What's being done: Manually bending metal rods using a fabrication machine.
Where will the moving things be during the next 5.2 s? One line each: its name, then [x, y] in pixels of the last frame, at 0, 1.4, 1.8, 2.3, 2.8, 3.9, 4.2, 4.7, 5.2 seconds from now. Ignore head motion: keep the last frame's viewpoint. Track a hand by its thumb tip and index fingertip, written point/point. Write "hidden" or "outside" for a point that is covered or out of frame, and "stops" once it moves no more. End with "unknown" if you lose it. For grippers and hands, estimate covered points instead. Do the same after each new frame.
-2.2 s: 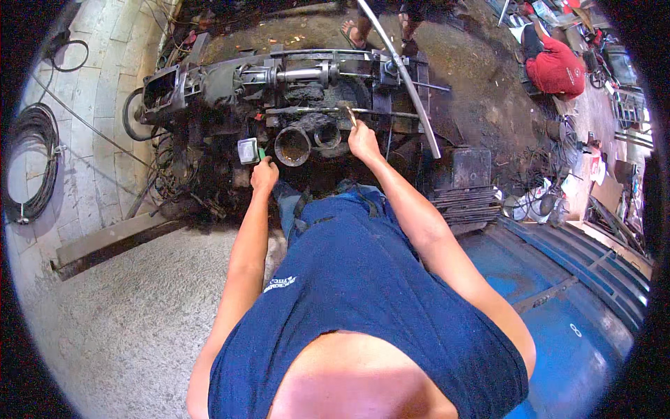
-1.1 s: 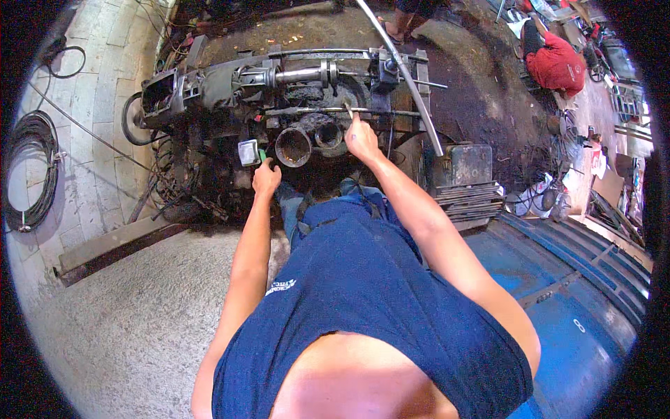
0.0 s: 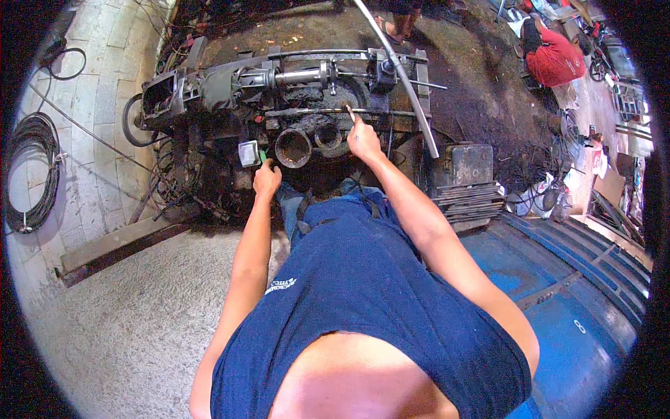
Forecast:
small wooden-handled brush: [351, 113] [348, 115] [348, 115] [347, 115] [346, 114] [348, 115] [348, 115] [349, 85] [349, 115]
right hand: [354, 129]/[359, 117] [351, 136]/[357, 121] [351, 136]/[358, 121] [351, 136]/[358, 120] [351, 135]/[358, 121] [352, 135]/[357, 122] [354, 135]/[357, 122] [347, 101]/[354, 92] [351, 131]/[356, 120]

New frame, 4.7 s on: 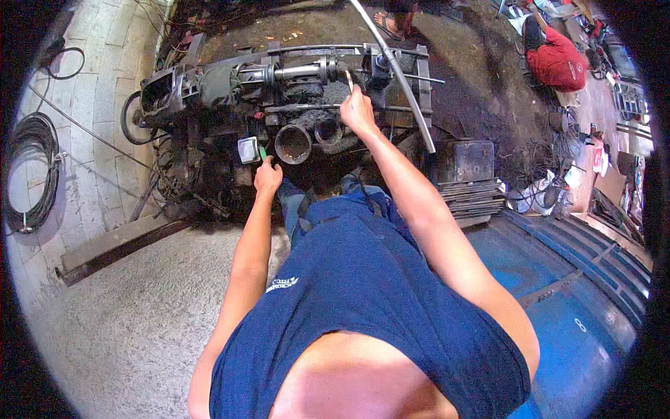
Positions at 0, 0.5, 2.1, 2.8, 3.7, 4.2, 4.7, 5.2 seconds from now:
small wooden-handled brush: [350, 81] [349, 111] hidden hidden hidden hidden hidden hidden
long silver handle bar: [396, 65] [396, 65] [396, 65] [383, 49] [383, 47] [382, 45] [377, 45] [380, 50]
right hand: [347, 97]/[355, 88] [351, 127]/[357, 116] [413, 131]/[409, 133] [372, 54]/[386, 38] [373, 54]/[382, 50] stops

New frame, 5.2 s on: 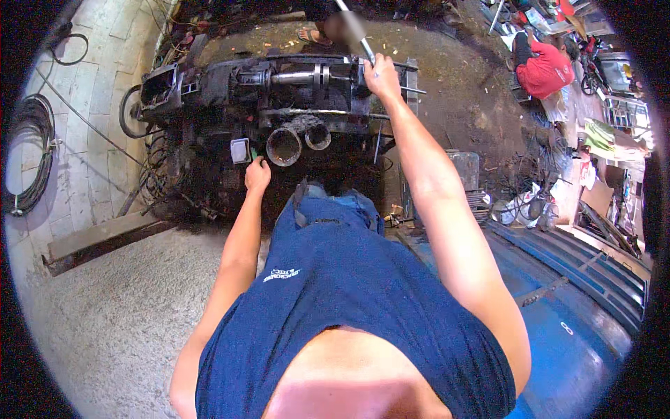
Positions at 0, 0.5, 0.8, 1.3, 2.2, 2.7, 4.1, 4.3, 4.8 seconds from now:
green lever handle: [253, 154] [254, 154] [255, 153] [254, 154] [254, 154] [254, 153] [253, 156] [256, 159] [262, 165]
thin steel rod workpiece: [412, 89] [412, 88] [411, 86] [411, 86] [411, 85] [410, 85] [407, 83] [409, 84] [398, 85]
left hand: [264, 160]/[262, 157] [263, 160]/[261, 157] [264, 160]/[263, 157] [265, 159]/[263, 158] [264, 159]/[263, 159] [263, 158]/[262, 158] [262, 161]/[256, 169] [266, 167]/[261, 174] [280, 185]/[268, 190]
right hand: [365, 60]/[376, 60] [363, 59]/[374, 57] [366, 59]/[377, 57] [366, 61]/[379, 59] [363, 62]/[373, 59] [364, 61]/[373, 58] [361, 62]/[370, 57] [363, 63]/[373, 59] [401, 69]/[399, 74]

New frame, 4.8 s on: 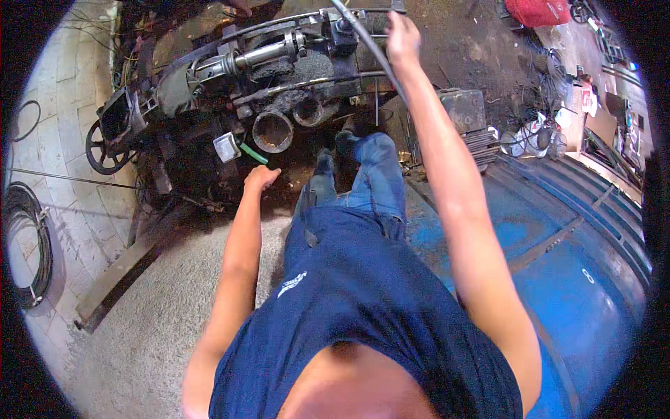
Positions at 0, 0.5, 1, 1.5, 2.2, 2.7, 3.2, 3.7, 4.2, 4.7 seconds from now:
long dark metal file: [377, 105] [371, 92] [389, 120] [251, 117] [129, 132] [121, 135] [115, 110] [117, 108] [127, 126] [224, 128]
black spoked pulley wheel: [108, 146] [108, 146] [108, 146] [108, 146] [104, 136] [118, 131] [119, 129] [121, 129] [116, 132] [105, 149]
left hand: [279, 170]/[267, 178] [267, 164]/[256, 160] [281, 157]/[268, 148] [214, 142]/[206, 138] [101, 137]/[94, 138] [103, 137]/[101, 141] [100, 121]/[105, 129] [102, 119]/[106, 128] [98, 130]/[102, 137] [117, 139]/[106, 140]
right hand: [390, 19]/[387, 24] [364, 102]/[370, 107] [400, 141]/[399, 135] [303, 130]/[307, 129] [150, 138]/[150, 144] [137, 138]/[134, 141] [126, 104]/[140, 89] [129, 101]/[139, 91] [135, 120]/[151, 116] [256, 154]/[271, 159]

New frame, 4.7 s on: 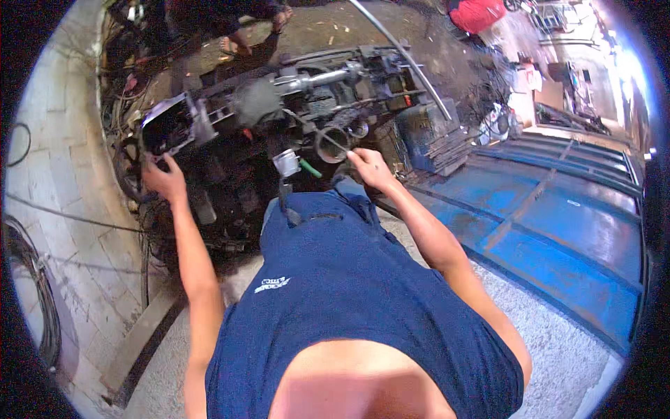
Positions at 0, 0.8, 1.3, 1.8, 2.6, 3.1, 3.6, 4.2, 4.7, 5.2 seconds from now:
long silver handle bar: [406, 54] [406, 54] [406, 54] [383, 43] stops
long dark metal file: [319, 133] [381, 123] [405, 121] [405, 121] [405, 121] hidden hidden hidden hidden hidden
left hand: [165, 153]/[149, 154] [307, 183]/[298, 188] [300, 172]/[294, 179] [289, 165]/[296, 166] [290, 167]/[297, 165] [292, 168]/[290, 167] [297, 159]/[297, 162] [300, 161]/[300, 161] [299, 158]/[301, 162] [293, 163]/[290, 160]
right hand: [350, 153]/[354, 159] [394, 110]/[395, 108] [397, 130]/[397, 127] [384, 51]/[388, 45] [381, 52]/[383, 47] [379, 51]/[381, 47] [380, 50]/[383, 48] [382, 49]/[384, 46] stops

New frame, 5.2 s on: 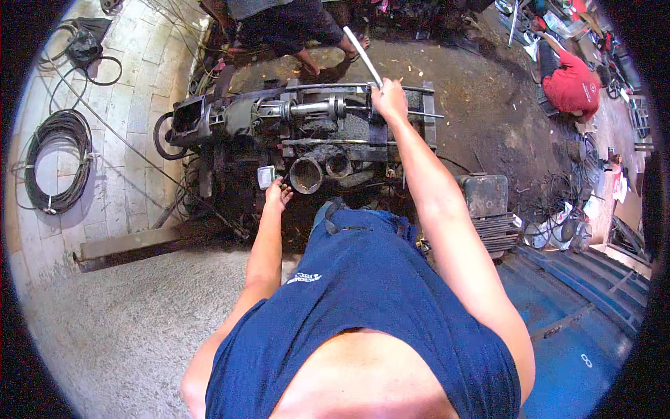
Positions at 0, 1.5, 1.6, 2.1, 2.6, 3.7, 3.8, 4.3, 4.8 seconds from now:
long silver handle bar: [378, 82] [391, 99] stops
sliding clamp block: [376, 107] [382, 102] [382, 102] [388, 109] [391, 112] [387, 110] [383, 109] [377, 93] [392, 109]
thin steel rod workpiece: [425, 115] [418, 108] [418, 108] [423, 106] [420, 104] [424, 109] [425, 110] [411, 94] [430, 110]
left hand: [278, 179]/[281, 177] [275, 103]/[271, 95] [276, 102]/[272, 95] [286, 90]/[287, 89] [285, 90]/[287, 87] [285, 88]/[283, 81] [283, 89]/[279, 83] [247, 107]/[244, 102] [253, 105]/[253, 103]
right hand: [375, 88]/[382, 85] [368, 144]/[370, 140] [379, 137]/[382, 133] [419, 103]/[407, 96] [405, 94]/[395, 93] [393, 97]/[389, 95] [394, 93]/[389, 91] [386, 121]/[381, 116] [410, 93]/[401, 98]

